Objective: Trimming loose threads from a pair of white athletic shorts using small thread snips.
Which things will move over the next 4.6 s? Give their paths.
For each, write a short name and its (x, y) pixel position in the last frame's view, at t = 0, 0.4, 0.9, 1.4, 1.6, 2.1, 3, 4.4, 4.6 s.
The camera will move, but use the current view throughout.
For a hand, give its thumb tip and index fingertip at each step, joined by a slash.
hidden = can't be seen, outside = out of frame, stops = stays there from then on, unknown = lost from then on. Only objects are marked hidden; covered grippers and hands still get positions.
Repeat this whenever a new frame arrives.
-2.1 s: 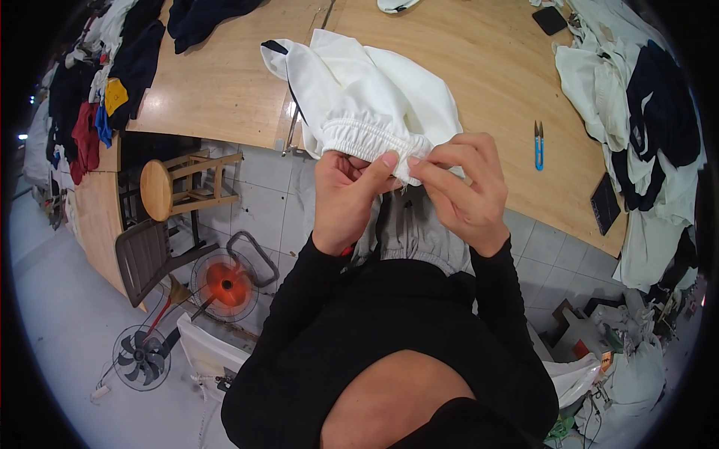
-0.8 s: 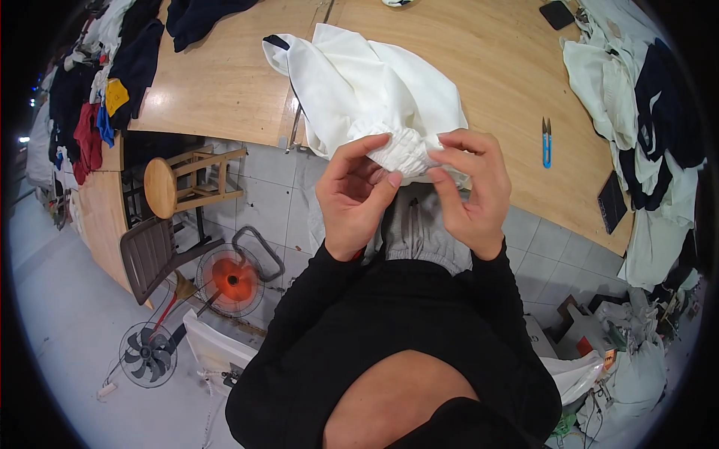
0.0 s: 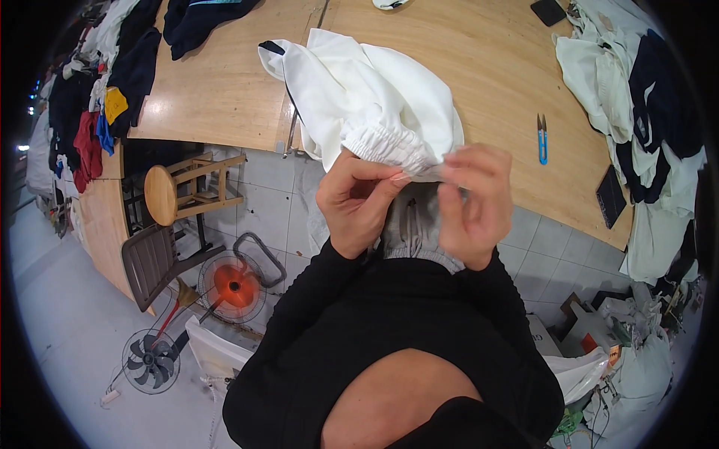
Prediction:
blue thread snips: (541, 139) (539, 131) (511, 151) (447, 164) (448, 166) (453, 162) (447, 163) (446, 158) (451, 157)
left hand: (406, 175)/(393, 171) (381, 167)/(371, 170) (394, 168)/(378, 169) (398, 173)/(382, 172) (400, 173)/(383, 172) (397, 173)/(383, 170) (401, 173)/(388, 169) stops
right hand: (430, 186)/(440, 173) (534, 134)/(542, 127) (509, 150)/(507, 140) (435, 170)/(449, 147) (435, 171)/(450, 148) (437, 168)/(453, 146) (433, 169)/(447, 144) (431, 165)/(444, 141) (434, 166)/(450, 141)

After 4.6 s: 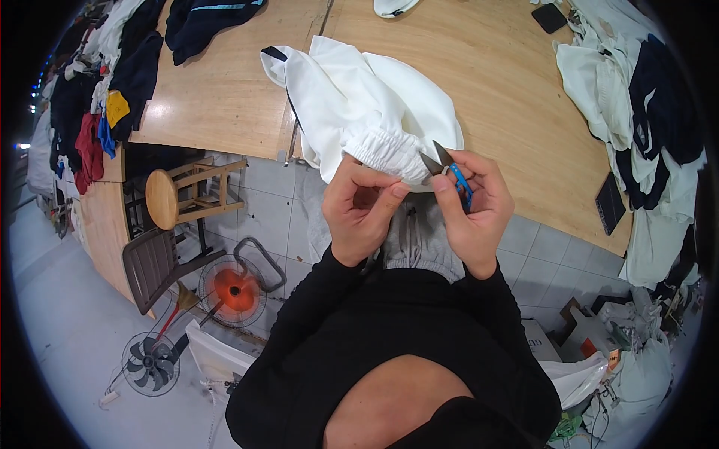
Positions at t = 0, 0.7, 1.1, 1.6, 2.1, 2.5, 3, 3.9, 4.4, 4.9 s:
blue thread snips: (452, 172) (471, 195) (463, 195) (465, 183) (440, 228) (472, 188) (438, 182) (431, 172) (433, 182) (429, 173)
left hand: (405, 183)/(390, 181) (418, 205)/(401, 194) (408, 221)/(364, 168) (411, 218)/(379, 169) (414, 182)/(411, 166) (408, 184)/(400, 172) (411, 192)/(401, 178) stops
right hand: (435, 179)/(451, 154) (437, 164)/(444, 148) (429, 185)/(429, 185) (426, 171)/(422, 174) (430, 219)/(420, 208) (437, 198)/(461, 168) (415, 188)/(444, 168) (407, 173)/(439, 158) (412, 185)/(441, 170) (409, 176)/(437, 163)

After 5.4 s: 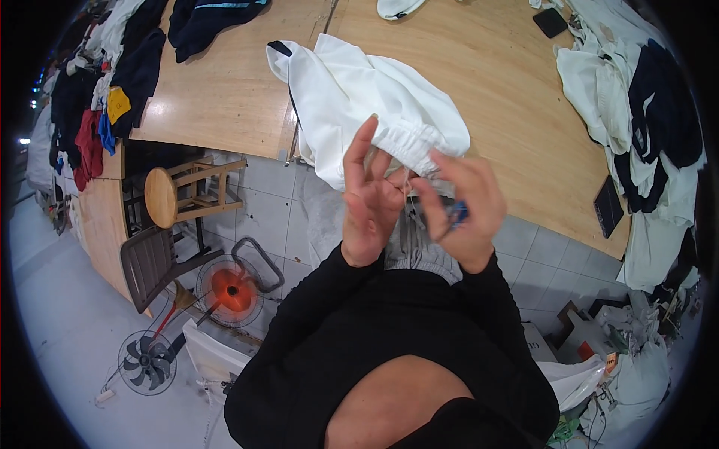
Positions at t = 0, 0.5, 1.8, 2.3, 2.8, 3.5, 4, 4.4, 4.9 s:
blue thread snips: (455, 217) (444, 240) (442, 211) (472, 205) (440, 221) (445, 264) (448, 188) (444, 186) (444, 177)
left hand: (336, 199)/(362, 120) (403, 197)/(384, 131) (392, 214)/(376, 134) (385, 203)/(370, 130) (399, 203)/(383, 144) (409, 181)/(399, 168) (411, 200)/(397, 193) (409, 207)/(395, 199) (417, 214)/(401, 206)
right hand: (430, 174)/(447, 155) (426, 195)/(429, 188) (433, 185)/(434, 172) (443, 184)/(451, 174) (431, 184)/(435, 176) (417, 222)/(429, 219) (429, 195)/(453, 177) (420, 192)/(450, 173) (420, 184)/(450, 168)

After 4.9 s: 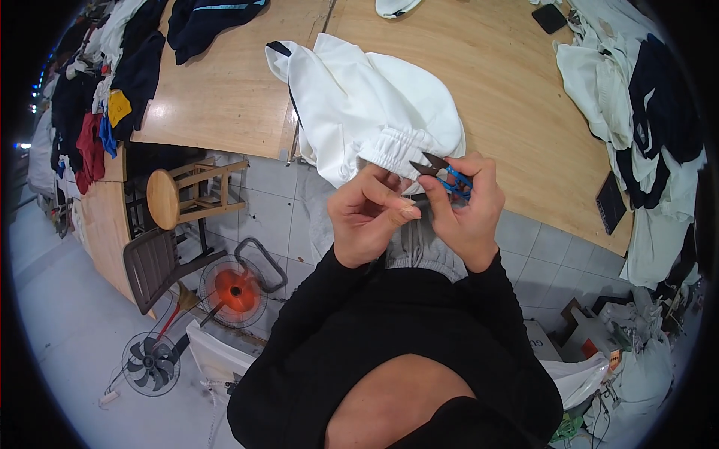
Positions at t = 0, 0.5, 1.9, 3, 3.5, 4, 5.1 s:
blue thread snips: (444, 174) (433, 219) (445, 261) (436, 232) (453, 264) (442, 190) (443, 191)
left hand: (417, 212)/(401, 204) (365, 206)/(364, 169) (384, 205)/(346, 160) (397, 209)/(367, 162) (405, 181)/(358, 133) (406, 189)/(359, 141) (407, 191)/(390, 169)
right hand: (420, 182)/(450, 166) (416, 177)/(419, 162) (429, 201)/(428, 192) (429, 190)/(425, 172) (417, 237)/(421, 232) (417, 196)/(449, 177) (414, 197)/(451, 175)

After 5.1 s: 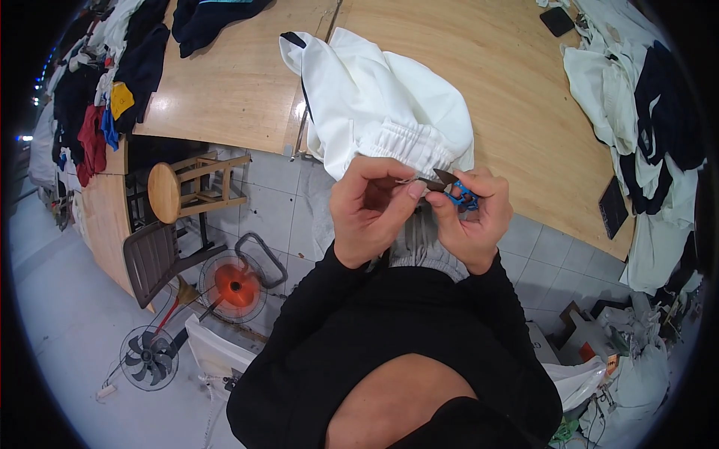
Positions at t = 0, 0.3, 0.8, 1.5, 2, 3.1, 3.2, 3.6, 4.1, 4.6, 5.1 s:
blue thread snips: (451, 191) (454, 192) (448, 190) (497, 177) (475, 182) (460, 201) (463, 196) (455, 199) (492, 235) (498, 188) (480, 206)
left hand: (415, 189)/(398, 168) (404, 180)/(394, 172) (406, 185)/(400, 182) (400, 175)/(393, 172) (392, 165)/(377, 149) (411, 174)/(421, 156) (408, 179)/(417, 160) (420, 183)/(427, 146) (410, 162)/(410, 128) (409, 164)/(401, 159) (408, 193)/(402, 156)
right hand: (421, 196)/(459, 175) (424, 195)/(463, 178) (425, 196)/(457, 176) (459, 168)/(491, 164) (453, 169)/(450, 146) (448, 179)/(447, 143) (452, 182)/(444, 144) (445, 173)/(439, 165) (462, 198)/(461, 198) (464, 165)/(469, 154) (447, 171)/(449, 159)

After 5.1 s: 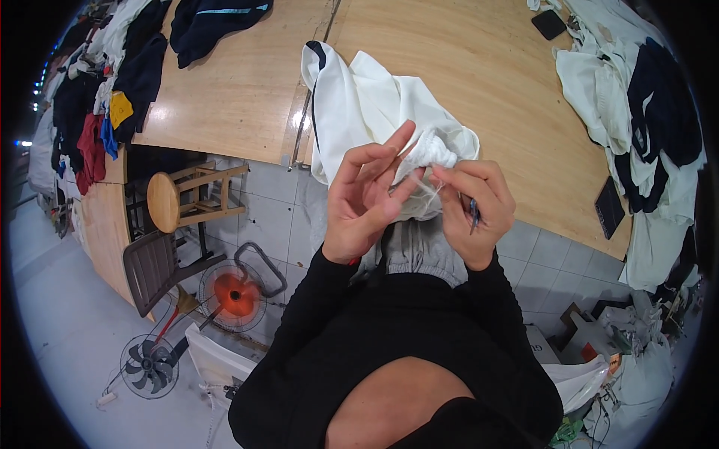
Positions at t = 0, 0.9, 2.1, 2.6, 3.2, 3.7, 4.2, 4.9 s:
blue thread snips: (473, 211) (438, 252) (447, 184) (448, 184) (440, 184) (444, 182) (443, 189) (439, 186)
left hand: (402, 201)/(394, 165) (418, 186)/(420, 163) (406, 180)/(401, 175) (410, 181)/(403, 176) (408, 183)/(399, 177) (412, 185)/(402, 180) (403, 183)/(393, 179) (401, 184)/(391, 179)
right hand: (440, 178)/(441, 167) (432, 214)/(426, 189) (428, 183)/(458, 177) (428, 182)/(457, 181) (426, 184)/(451, 183) (429, 182)/(453, 182) (423, 194)/(452, 184) (421, 189)/(449, 181)

